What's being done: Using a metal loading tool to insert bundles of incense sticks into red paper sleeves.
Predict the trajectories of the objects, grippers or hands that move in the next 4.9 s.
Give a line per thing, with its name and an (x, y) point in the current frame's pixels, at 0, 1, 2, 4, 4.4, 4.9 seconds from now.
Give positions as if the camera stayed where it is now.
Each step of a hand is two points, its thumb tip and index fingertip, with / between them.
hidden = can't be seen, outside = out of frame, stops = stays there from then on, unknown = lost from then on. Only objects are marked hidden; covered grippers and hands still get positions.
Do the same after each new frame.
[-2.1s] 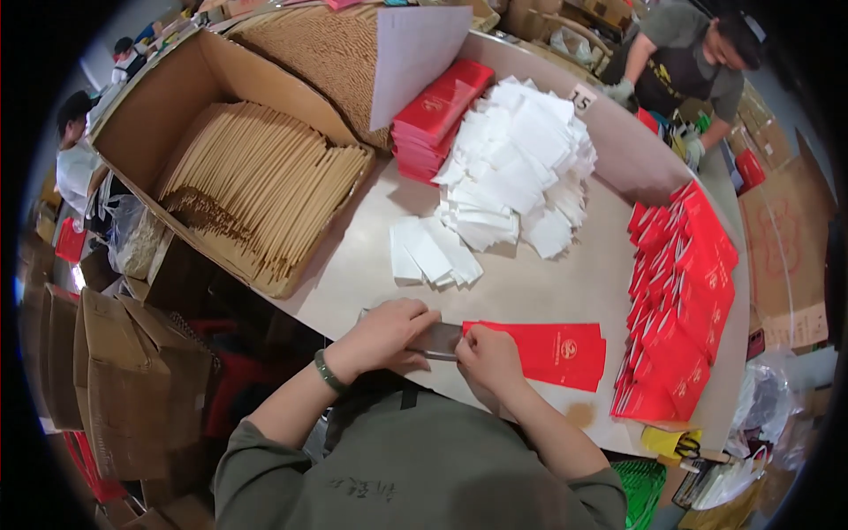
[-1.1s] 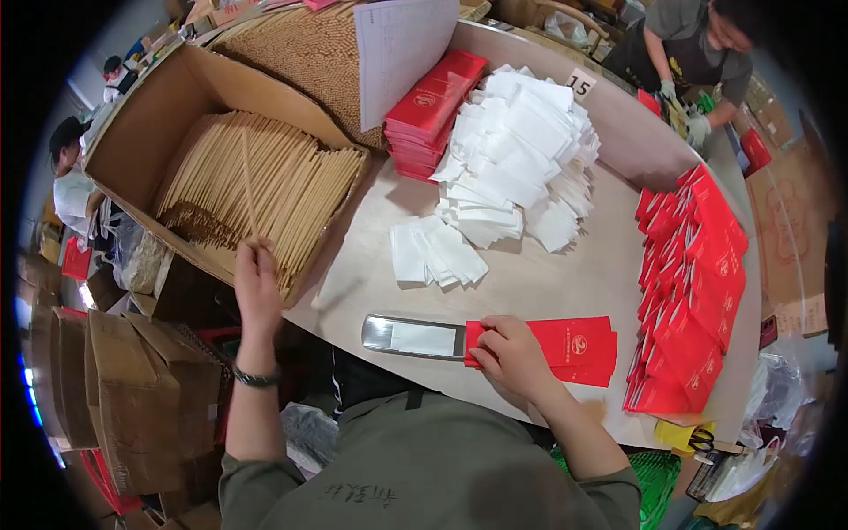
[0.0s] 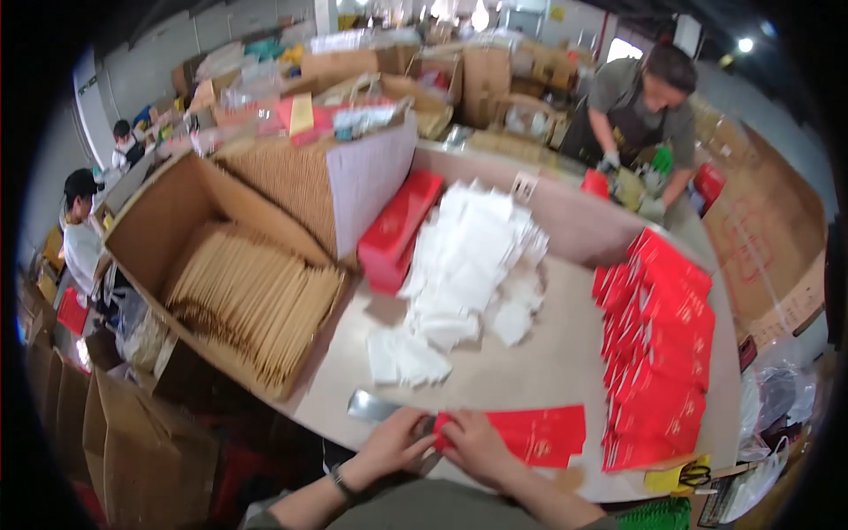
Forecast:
metal loading tool: (387, 412) (426, 417) (403, 428) (388, 383) (438, 411) (409, 426)
red paper sleeve: hidden (531, 431) (517, 421) (662, 358) hidden hidden
left hand: (433, 439)/(425, 411) (404, 447)/(401, 415) (270, 321)/(264, 317) (393, 421)/(379, 408) (430, 444)/(422, 413) (417, 448)/(426, 407)
right hand: (445, 447)/(444, 427) (462, 428)/(477, 434) (456, 363)/(463, 362) (550, 372)/(557, 367) (470, 430)/(484, 423) (444, 415)/(452, 417)

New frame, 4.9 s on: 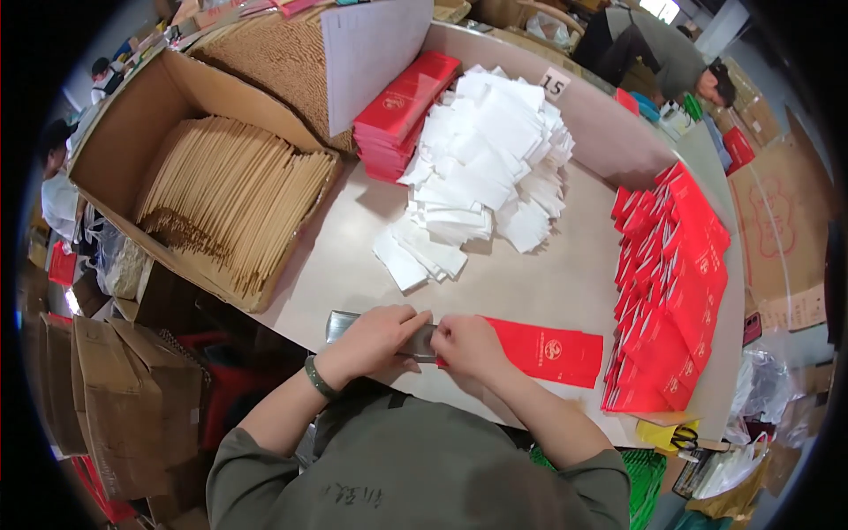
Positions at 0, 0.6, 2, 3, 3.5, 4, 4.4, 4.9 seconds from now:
metal loading tool: (404, 339) (398, 324) (398, 324) (398, 324) (419, 333) (471, 342) (432, 330) (383, 342)
red paper sleeve: (527, 351) (526, 351) (523, 359) (515, 362) (566, 323) hidden hidden hidden
red paper sleeve: hidden hidden hidden hidden hidden (549, 356) (544, 352) (523, 355)
folded white tissue: hidden (421, 296) (404, 323) hidden hidden hidden hidden hidden
bundle of tan sticks: hidden hidden (378, 322) (415, 327) hidden hidden hidden hidden
left hand: (411, 364)/(424, 317) (244, 242)/(239, 243) (339, 303)/(333, 301) (408, 322)/(404, 312) (401, 352)/(386, 321) (444, 376)/(445, 355) (409, 363)/(402, 320) (286, 248)/(278, 232)
right hand: (443, 327)/(451, 330) (445, 318)/(451, 319) (450, 367)/(465, 355) (445, 362)/(454, 348) (489, 333)/(488, 329) (474, 363)/(487, 343) (471, 338)/(482, 344) (437, 314)/(444, 310)

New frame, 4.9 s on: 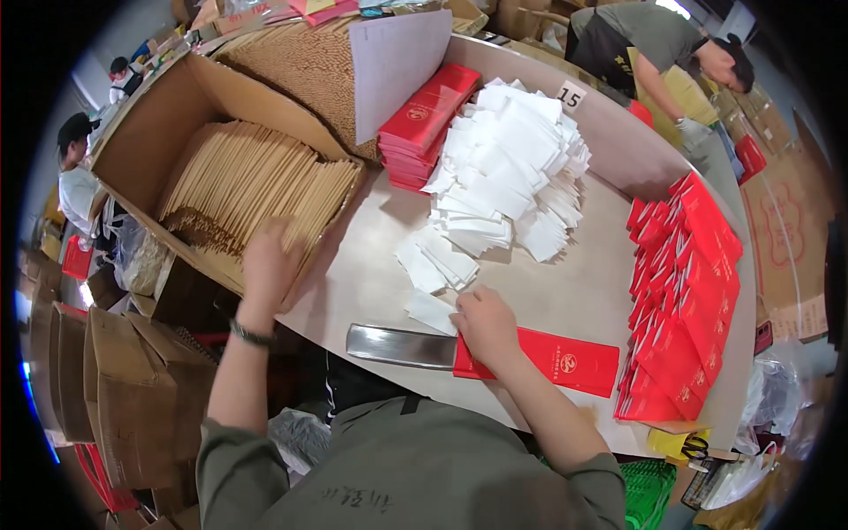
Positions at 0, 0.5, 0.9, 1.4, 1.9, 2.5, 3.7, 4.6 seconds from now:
metal loading tool: (408, 347) (408, 347) (408, 347) (408, 347) (441, 284) (469, 327) (412, 325) (412, 325)
red paper sleeve: (537, 360) (537, 360) (534, 354) (517, 371) hidden hidden hidden hidden
red paper sleeve: hidden hidden hidden (557, 356) (557, 356) (559, 358) (538, 349) (540, 362)
folded white tissue: (433, 313) (415, 349) (416, 343) hidden hidden hidden hidden hidden
left hand: (305, 252)/(297, 236) (260, 243)/(260, 237) (352, 343)/(359, 336) (443, 350)/(437, 336) (413, 331)/(390, 313) (429, 356)/(421, 321) (259, 244)/(260, 234) (463, 366)/(460, 328)
right hand: (452, 319)/(459, 315) (439, 350)/(446, 343) (457, 372)/(469, 356) (449, 373)/(458, 347) (585, 300)/(597, 289) (488, 350)/(503, 351) (454, 353)/(461, 350) (471, 366)/(475, 342)

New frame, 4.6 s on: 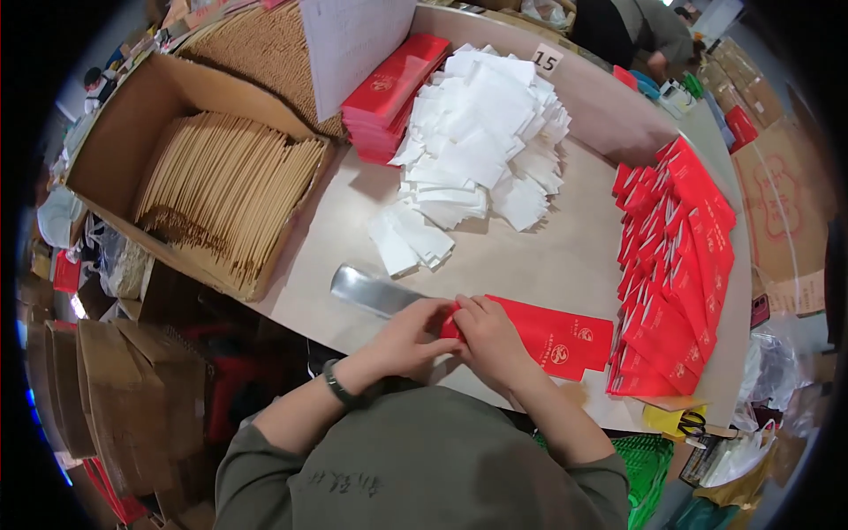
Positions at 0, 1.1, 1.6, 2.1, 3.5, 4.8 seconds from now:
metal loading tool: (384, 297) (430, 317) (383, 307) (383, 307) (383, 307) (424, 317)
red paper sleeve: (556, 326) (557, 330) (518, 322) (518, 322) (521, 342) hidden
folded white tissue: hidden hidden (432, 233) (427, 266) hidden hidden
left hand: (446, 344)/(442, 304) (418, 343)/(415, 291) (515, 506)/(556, 500) (241, 230)/(238, 222) (447, 333)/(444, 305) (412, 354)/(425, 298)
right hand: (455, 344)/(458, 318) (482, 314)/(494, 325) (451, 241)/(461, 241) (449, 279)/(453, 277) (449, 342)/(451, 318) (473, 319)/(482, 324)

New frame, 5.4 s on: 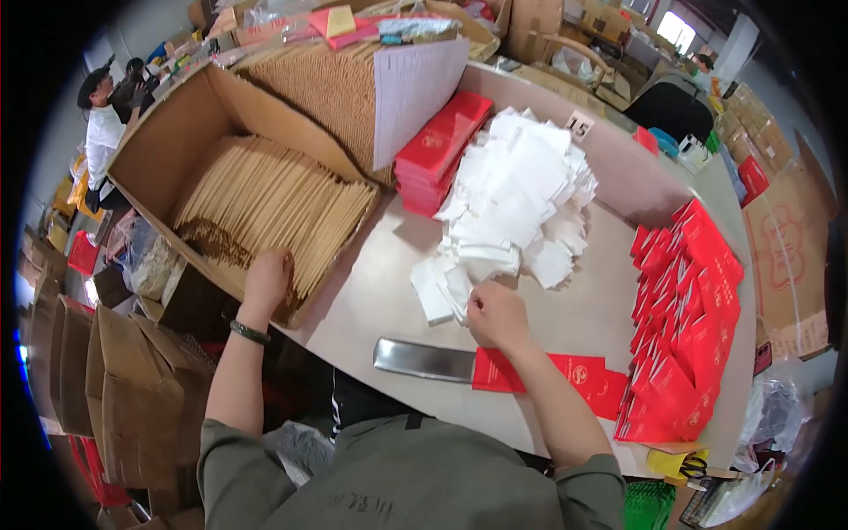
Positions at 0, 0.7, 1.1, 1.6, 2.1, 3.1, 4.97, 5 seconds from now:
metal loading tool: (431, 362) (431, 362) (431, 362) (453, 378) (493, 353) (472, 361) (415, 354) (415, 354)
red paper sleeve: (546, 374) (543, 372) (526, 375) (530, 390) hidden hidden hidden hidden
red paper sleeve: hidden hidden hidden (557, 377) (557, 377) (560, 378) (527, 387) (526, 388)
folded white tissue: (458, 294) (436, 362) hidden hidden hidden hidden hidden hidden
left hand: (289, 261)/(285, 259) (341, 330)/(344, 326) (441, 362)/(438, 352) (444, 371)/(438, 335) (466, 392)/(466, 371) (441, 383)/(457, 341) (409, 362)/(407, 351) (412, 362)/(411, 350)
right hand: (471, 305)/(477, 307) (480, 388)/(491, 379) (463, 388)/(474, 367) (462, 386)/(461, 369) (551, 382)/(562, 360) (522, 398)/(541, 382) (457, 396)/(472, 380) (458, 394)/(472, 378)

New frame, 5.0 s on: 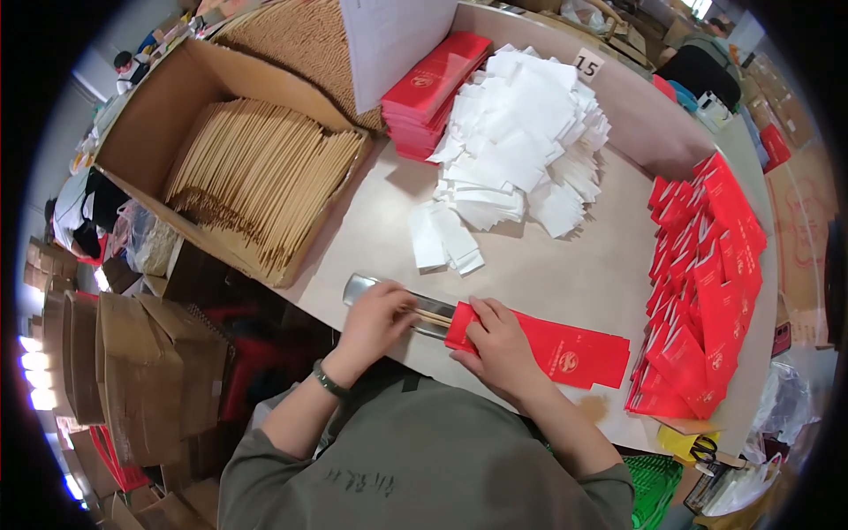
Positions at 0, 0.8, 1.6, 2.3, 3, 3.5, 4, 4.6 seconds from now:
metal loading tool: (413, 307) (428, 284) (439, 327) (417, 303) (417, 303) (417, 303) (415, 266) (456, 310)
red paper sleeve: (534, 347) (714, 294) hidden hidden hidden hidden hidden hidden
folded white tissue: hidden hidden hidden (450, 270) (437, 315) hidden hidden hidden
left hand: (410, 318)/(408, 306) (418, 337)/(413, 318) (420, 359)/(434, 306) (275, 218)/(271, 216) (372, 307)/(375, 301) (475, 324)/(475, 297) (421, 319)/(412, 298) (426, 338)/(424, 296)
right hand: (458, 352)/(473, 335) (626, 291)/(641, 277) (490, 330)/(498, 336) (476, 285)/(479, 285) (472, 349)/(485, 336) (478, 337)/(481, 321) (619, 285)/(631, 277) (498, 327)/(513, 335)

